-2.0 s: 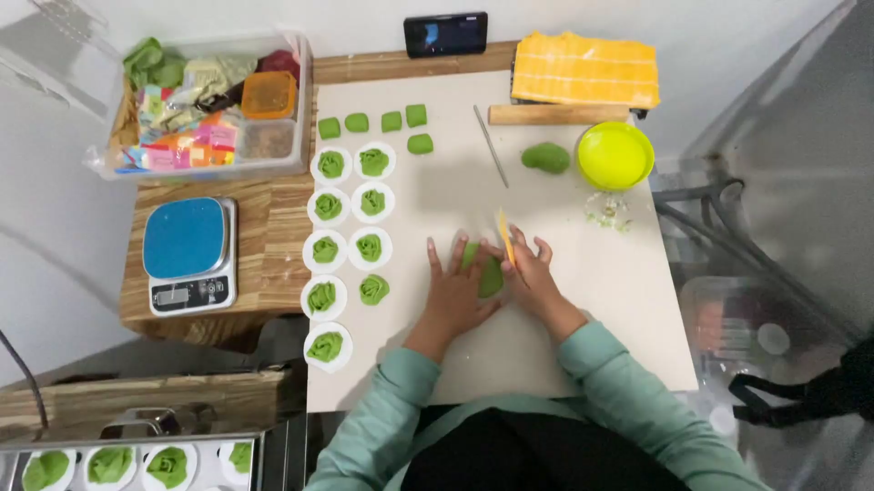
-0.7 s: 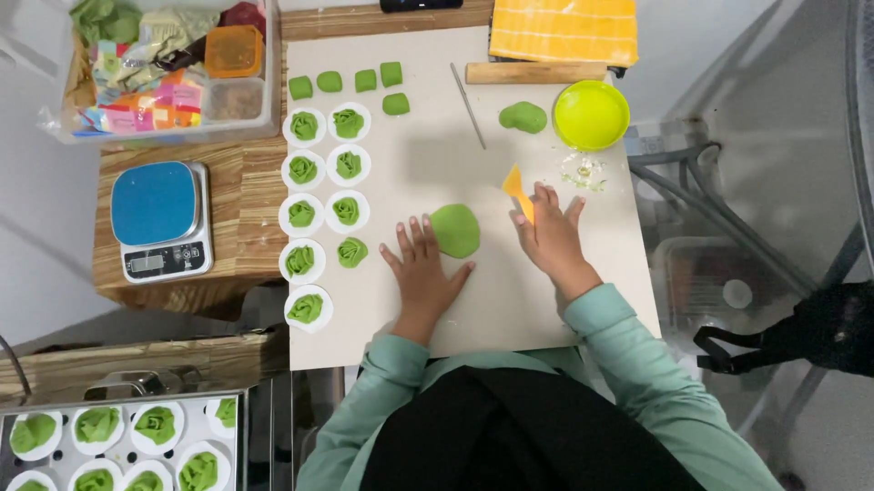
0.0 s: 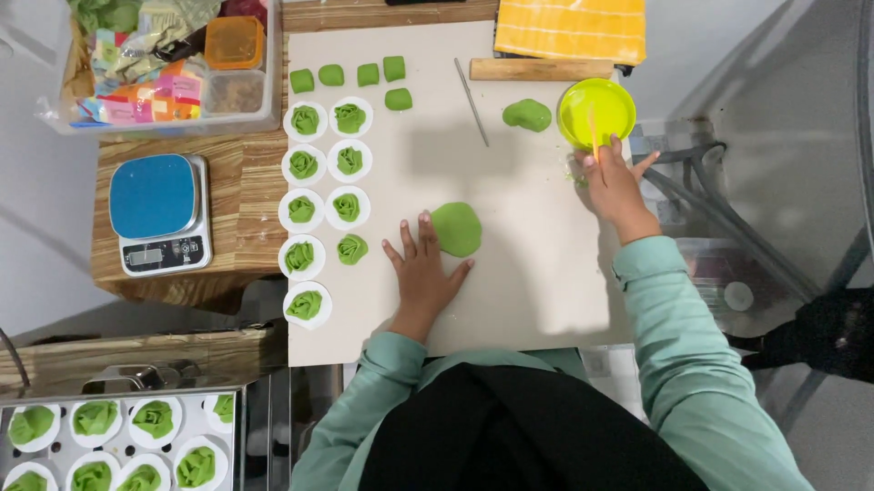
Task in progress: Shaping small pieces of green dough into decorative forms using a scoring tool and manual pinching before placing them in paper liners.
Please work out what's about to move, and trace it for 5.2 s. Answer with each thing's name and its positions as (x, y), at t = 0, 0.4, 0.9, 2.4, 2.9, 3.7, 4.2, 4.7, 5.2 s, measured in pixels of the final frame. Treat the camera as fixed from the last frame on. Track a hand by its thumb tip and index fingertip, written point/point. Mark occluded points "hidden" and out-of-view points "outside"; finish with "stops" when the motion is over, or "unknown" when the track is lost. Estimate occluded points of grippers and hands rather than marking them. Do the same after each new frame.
orange plastic dough scraper: (594, 132) (607, 127) (571, 144) (495, 242) (536, 233) (602, 175) (597, 121) (578, 128) (439, 240)
left hand: (472, 260)/(428, 218) (472, 259)/(427, 217) (472, 260)/(428, 220) (485, 273)/(465, 228) (488, 244)/(448, 195) (460, 253)/(429, 219) (458, 248)/(428, 219) (458, 249)/(428, 219) (457, 261)/(427, 220)
right hand: (585, 153)/(588, 164) (598, 143)/(591, 154) (567, 164)/(577, 150) (489, 261)/(490, 225) (526, 248)/(523, 240) (592, 196)/(578, 208) (593, 146)/(588, 135) (572, 158)/(558, 158) (444, 263)/(448, 221)

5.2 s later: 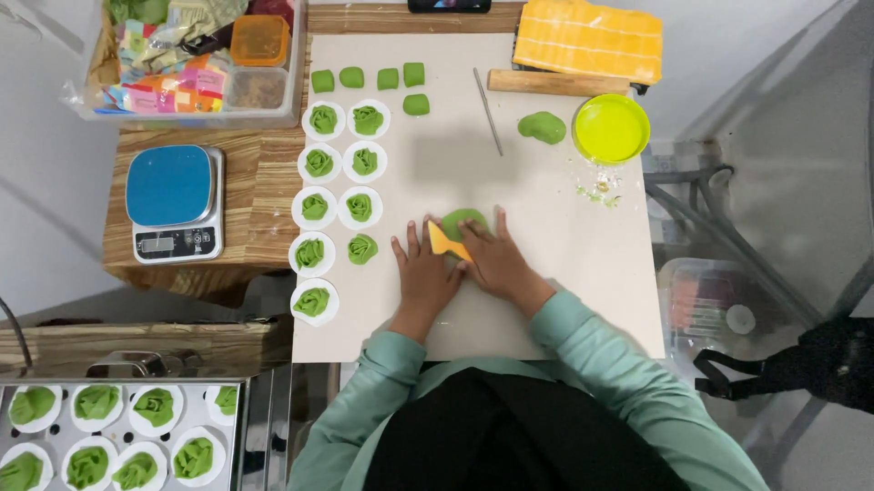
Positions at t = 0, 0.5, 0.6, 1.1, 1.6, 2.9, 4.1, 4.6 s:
orange plastic dough scraper: (449, 244) (449, 237) (436, 240) (474, 237) (444, 263) (550, 237) (549, 232) (548, 229)
left hand: (466, 266)/(439, 224) (456, 266)/(435, 225) (444, 259)/(431, 227) (428, 261)/(415, 218) (441, 266)/(420, 218) (515, 277)/(491, 221) (489, 260)/(455, 221) (516, 295)/(482, 249)
right hand: (454, 267)/(459, 226) (451, 262)/(455, 218) (438, 264)/(440, 222) (477, 261)/(474, 223) (448, 285)/(447, 244) (541, 254)/(540, 248) (534, 250)/(533, 241) (531, 249)/(534, 241)

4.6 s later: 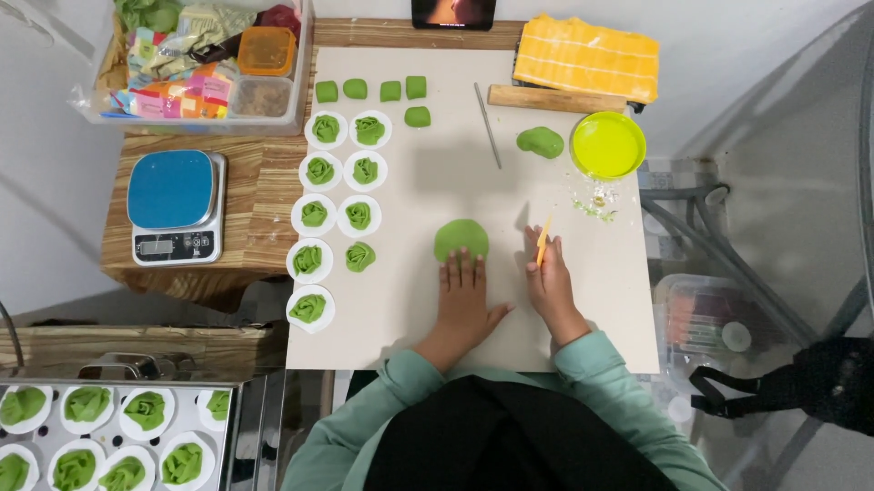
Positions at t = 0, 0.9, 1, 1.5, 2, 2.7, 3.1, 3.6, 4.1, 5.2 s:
orange plastic dough scraper: (544, 241) (541, 242) (542, 243) (556, 249) (523, 237) (480, 245) (482, 252) (493, 221) (483, 226) (527, 204)
left hand: (512, 306)/(478, 259) (466, 300)/(434, 262) (462, 300)/(427, 264) (484, 306)/(491, 299) (464, 283)/(431, 245) (462, 280)/(431, 245) (462, 282)/(431, 246) (459, 281)/(431, 247) (458, 279)/(430, 244) (470, 294)/(430, 239)
right hand: (526, 260)/(530, 252) (527, 261)/(530, 255) (527, 261)/(531, 255) (531, 264)/(545, 261) (527, 240)/(535, 232) (476, 239)/(480, 233) (475, 254)/(475, 253) (484, 225)/(497, 217) (471, 230)/(482, 223) (509, 204)/(513, 191)

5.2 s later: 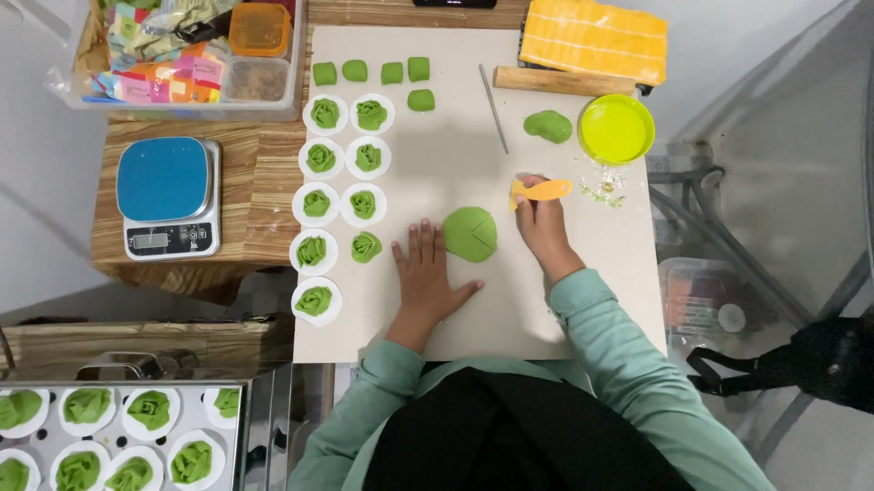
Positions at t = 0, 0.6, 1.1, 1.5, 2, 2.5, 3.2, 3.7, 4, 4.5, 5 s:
orange plastic dough scraper: (539, 191) (508, 195) (479, 204) (477, 207) (477, 178) (502, 179) (528, 192) (553, 194) stops
right hand: (521, 192)/(524, 178) (490, 196)/(491, 190) (470, 206)/(464, 200) (465, 212)/(465, 202) (473, 185)/(464, 174) (481, 182)/(484, 170) (505, 188)/(512, 181) (538, 192)/(536, 182) (538, 195)/(537, 186) (534, 196)/(534, 185) (530, 196)/(531, 186)

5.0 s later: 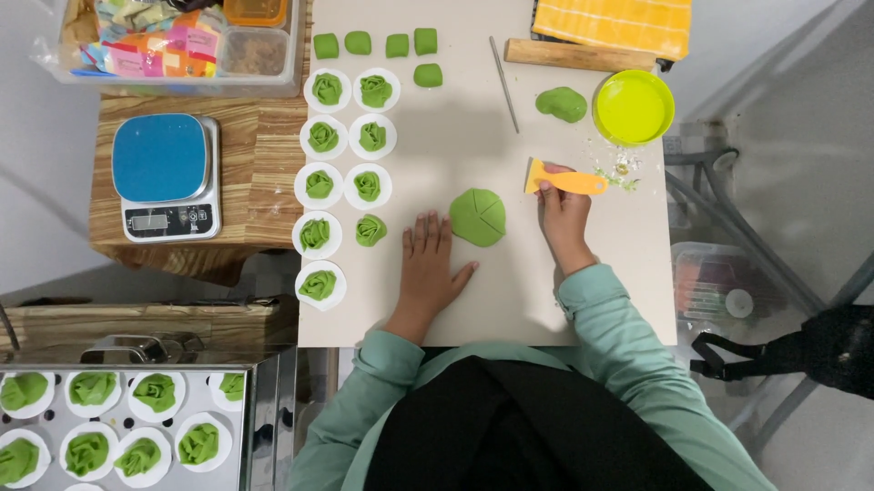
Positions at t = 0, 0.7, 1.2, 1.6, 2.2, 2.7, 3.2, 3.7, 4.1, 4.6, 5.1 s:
orange plastic dough scraper: (565, 180) (564, 181) (562, 182) (561, 181) (473, 192) (470, 197) (452, 193) (495, 172) (508, 226) (500, 228) (497, 230)
right hand: (543, 177)/(545, 166) (545, 177)/(545, 166) (542, 178)/(544, 168) (541, 178)/(540, 168) (466, 200)/(457, 194) (459, 205)/(457, 200) (447, 198)/(446, 195) (474, 182)/(475, 187) (490, 236)/(490, 230) (486, 230)/(484, 224) (484, 235)/(482, 240)

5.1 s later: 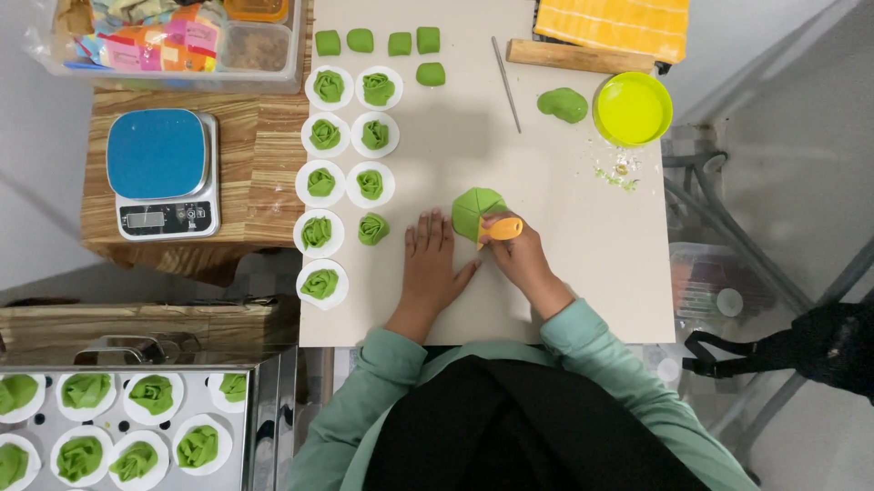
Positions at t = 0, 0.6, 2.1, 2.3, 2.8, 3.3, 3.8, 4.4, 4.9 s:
orange plastic dough scraper: (500, 230) (492, 237) (509, 257) (519, 241) (523, 221) (516, 208) (491, 186) (475, 202) (470, 209)
left hand: (479, 263)/(447, 220) (479, 263)/(447, 220) (489, 288)/(450, 218) (488, 283)/(451, 219) (488, 279)/(449, 220) (486, 276)/(449, 221) (484, 271)/(449, 220) (473, 261)/(453, 229) (459, 252)/(453, 243)
right hand: (487, 236)/(485, 240) (487, 241)/(481, 237) (501, 262)/(494, 258) (507, 247)/(501, 240) (507, 229)/(503, 224) (500, 214)/(497, 211) (476, 202)/(473, 196) (467, 213)/(464, 210) (469, 213)/(461, 217)

